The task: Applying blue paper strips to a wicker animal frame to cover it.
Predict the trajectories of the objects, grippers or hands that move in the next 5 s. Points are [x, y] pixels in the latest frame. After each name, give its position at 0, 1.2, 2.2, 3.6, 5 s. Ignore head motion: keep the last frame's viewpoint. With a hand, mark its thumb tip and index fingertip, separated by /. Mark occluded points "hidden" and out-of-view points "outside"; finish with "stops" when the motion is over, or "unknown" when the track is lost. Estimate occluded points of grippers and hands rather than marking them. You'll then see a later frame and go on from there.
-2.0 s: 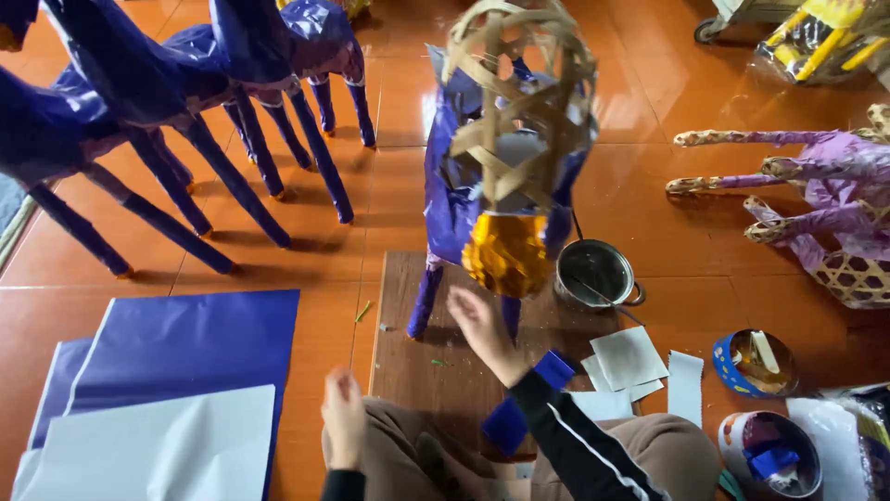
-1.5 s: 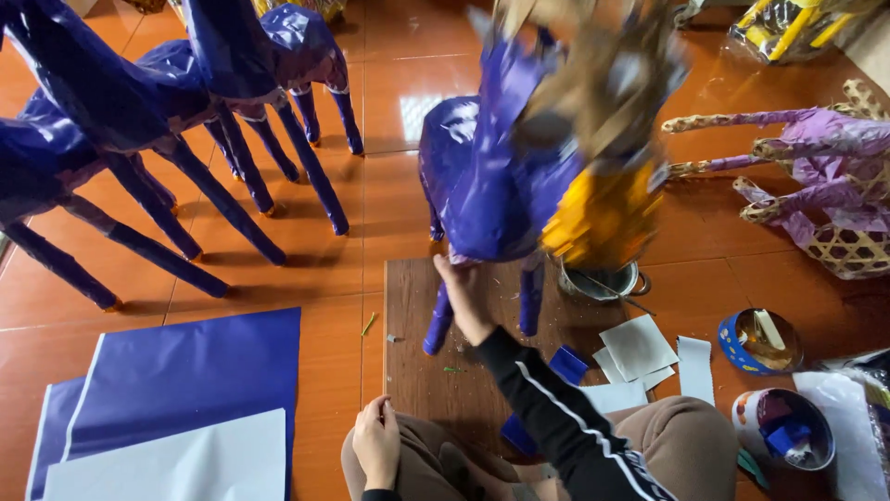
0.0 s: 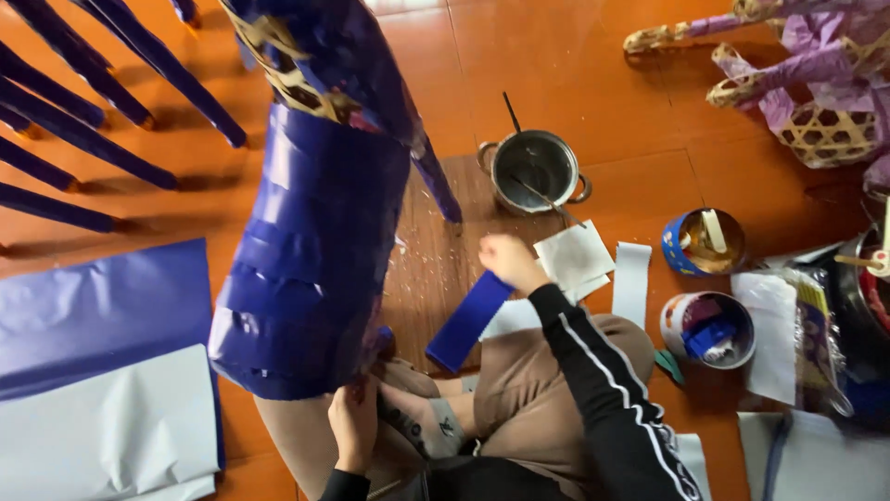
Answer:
thin glue brush: [535, 193] [535, 193] [515, 210] [458, 369] [453, 263]
blue paper strip with white back: hidden hidden [446, 296] [446, 314] [426, 288]
long blue paper strip with serrated edge: [469, 320] [477, 295] [462, 311] stops
left hand: [372, 382]/[367, 388] [430, 316]/[454, 322] [429, 323]/[435, 322] [435, 329]/[446, 328] [426, 356]/[435, 341]
right hand: [484, 256]/[489, 258] [458, 334]/[450, 325] [525, 249]/[526, 231] [482, 402]/[477, 384] [473, 287]/[463, 268]

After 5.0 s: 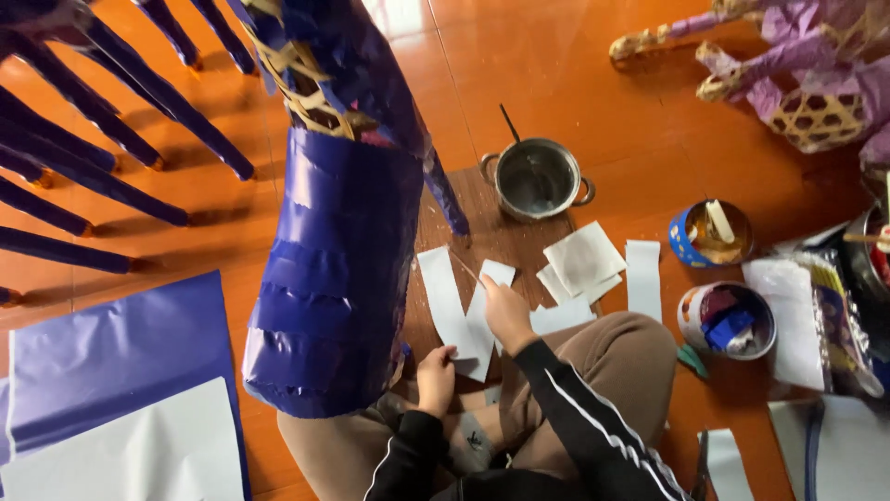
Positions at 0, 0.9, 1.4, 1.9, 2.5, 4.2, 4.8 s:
wicker horse frame partly covered in blue paper: [348, 209] [348, 209] [348, 209] [342, 169] [346, 168] [346, 195] [346, 195]
thin glue brush: [469, 270] [556, 229] stops
blue paper strip with white back: [444, 296] [478, 304] [382, 270] [329, 140] [344, 137] stops
left hand: [448, 365]/[456, 349] [459, 341]/[455, 333] [271, 263]/[276, 250] [261, 92]/[283, 115] [292, 90]/[307, 112] [188, 127]/[231, 119] [478, 394]/[482, 380]
right hand: [491, 292]/[480, 274] [498, 278]/[486, 273] [456, 200]/[443, 199] [396, 116]/[397, 140] [401, 129]/[406, 143] [471, 215]/[464, 185] [512, 320]/[505, 321]

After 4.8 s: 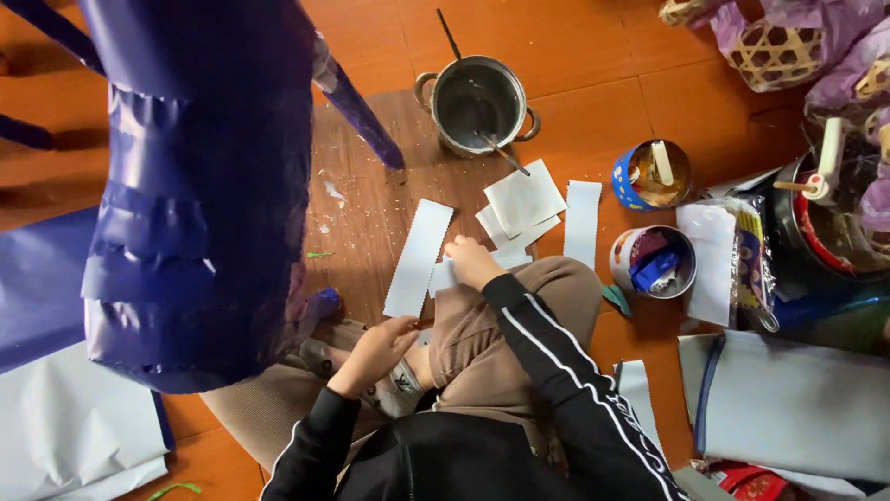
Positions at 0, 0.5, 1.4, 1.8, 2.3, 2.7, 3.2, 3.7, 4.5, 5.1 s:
thin glue brush: [503, 153] [503, 153] [503, 153] [493, 122] [460, 134] [392, 229] [387, 255] [422, 280] [393, 229] [428, 219]
blue paper strip with white back: [466, 270] [473, 269] [437, 255] [410, 235] [393, 230] [384, 239] [391, 257] [399, 248] [384, 248] [378, 246]
left hand: [415, 335]/[420, 320] [428, 319]/[427, 304] [407, 274]/[408, 265] [388, 264]/[387, 258] [379, 264]/[381, 262] [389, 263]/[378, 261] [385, 267]/[383, 261] [388, 262]/[391, 255] [387, 285]/[384, 279] [385, 295]/[388, 278]
right hand: [457, 259]/[450, 259] [464, 270]/[457, 271] [476, 234]/[473, 234] [512, 143]/[510, 140] [476, 166]/[465, 167] [430, 250]/[410, 236] [426, 284]/[411, 261] [454, 305]/[448, 296] [422, 256]/[408, 240] [446, 238]/[440, 226]

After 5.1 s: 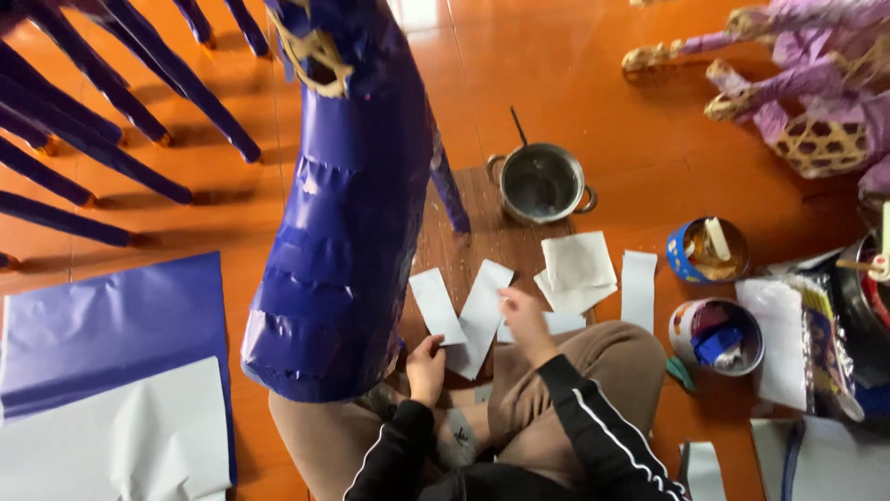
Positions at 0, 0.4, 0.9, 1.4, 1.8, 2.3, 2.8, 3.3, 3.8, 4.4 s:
wicker horse frame partly covered in blue paper: [359, 174] [359, 174] [359, 174] [359, 174] [341, 153] [344, 147] [345, 152] [337, 152] [344, 150] [357, 182]
thin glue brush: [487, 283] [545, 231] stops
blue paper strip with white back: [437, 306] [433, 315] [425, 327] [260, 138] [318, 111] [321, 103] [326, 106] [320, 106] [327, 111] [351, 93]
left hand: [441, 353]/[444, 337] [444, 333]/[442, 330] [374, 350]/[378, 330] [228, 42]/[251, 60] [272, 40]/[283, 59] [293, 39]/[296, 54] [223, 3]/[299, 7] [244, 34]/[302, 20] [234, 22]/[306, 33] [460, 333]/[450, 331]
right hand: [502, 301]/[496, 289] [516, 277]/[510, 264] [459, 296]/[454, 292] [301, 159]/[317, 161] [362, 104]/[387, 108] [371, 90]/[394, 72] [378, 48]/outside [368, 119]/[356, 62] [388, 116]/[383, 56] [525, 307]/[520, 312]

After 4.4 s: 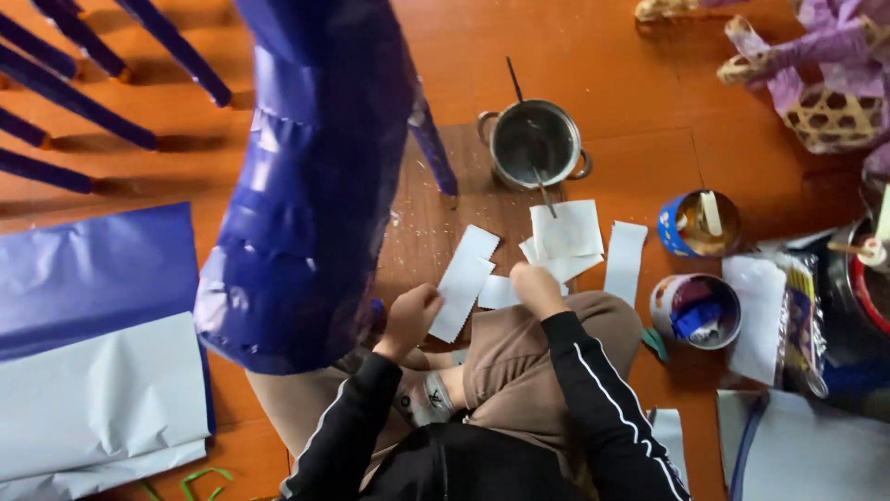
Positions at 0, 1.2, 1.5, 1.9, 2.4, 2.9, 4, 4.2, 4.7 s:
thin glue brush: [544, 192] [510, 186] [495, 211] [444, 278] [450, 336] [477, 363] [445, 266] [463, 274] [536, 196]
blue paper strip with white back: [460, 295] [439, 278] [429, 273] [441, 300] [443, 286] [439, 288] [445, 281] [444, 279] [449, 285]
left hand: [447, 303]/[437, 299] [437, 295]/[432, 291] [426, 291]/[421, 279] [431, 294]/[433, 298] [430, 291]/[431, 291] [433, 297]/[432, 297] [439, 298]/[438, 297] [438, 298]/[439, 296] [426, 281]/[437, 279]
right hand: [516, 274]/[510, 280] [520, 226]/[512, 208] [513, 247]/[501, 236] [463, 294]/[454, 280] [483, 362]/[476, 354] [495, 364]/[485, 350] [472, 305]/[458, 281] [482, 292]/[469, 271] [465, 292]/[456, 268]

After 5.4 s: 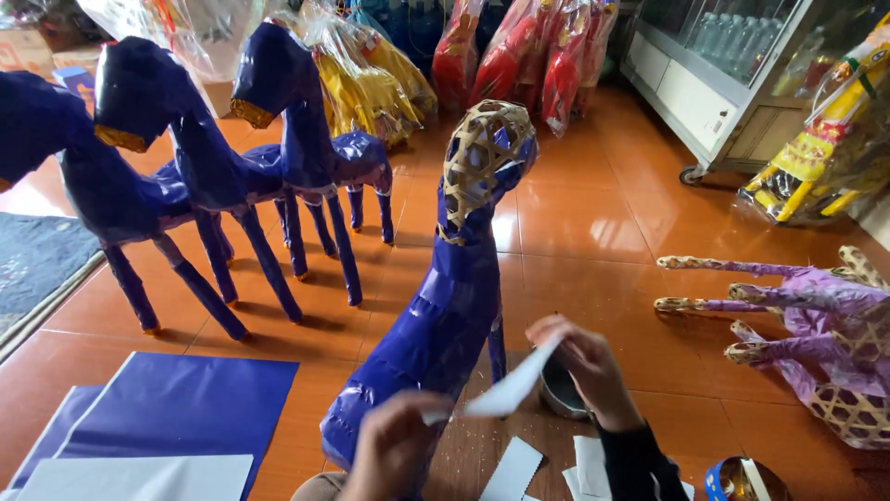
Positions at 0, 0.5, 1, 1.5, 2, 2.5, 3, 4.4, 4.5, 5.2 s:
wicker horse frame partly covered in blue paper: [445, 306] [445, 306] [459, 295] [460, 297] [460, 292] [456, 282] [455, 283] [463, 297] stops
blue paper strip with white back: [503, 392] [466, 235] [466, 243] [469, 243] [467, 243] [466, 235] [461, 233] [465, 249] stops
left hand: [432, 435]/[444, 404] [427, 205]/[441, 209] [441, 209]/[454, 210] [449, 211]/[461, 210] [458, 212]/[463, 214] [435, 212]/[443, 195] [438, 197]/[461, 197] [423, 198]/[464, 200] [405, 224]/[420, 216] outside
right hand: [553, 346]/[537, 350] [501, 233]/[496, 228] [497, 237]/[497, 240] [503, 232]/[495, 233] [500, 220]/[490, 210] [501, 231]/[503, 209] [457, 248]/[491, 217] [496, 242]/[506, 207] [547, 283]/[559, 251] [542, 496]/outside

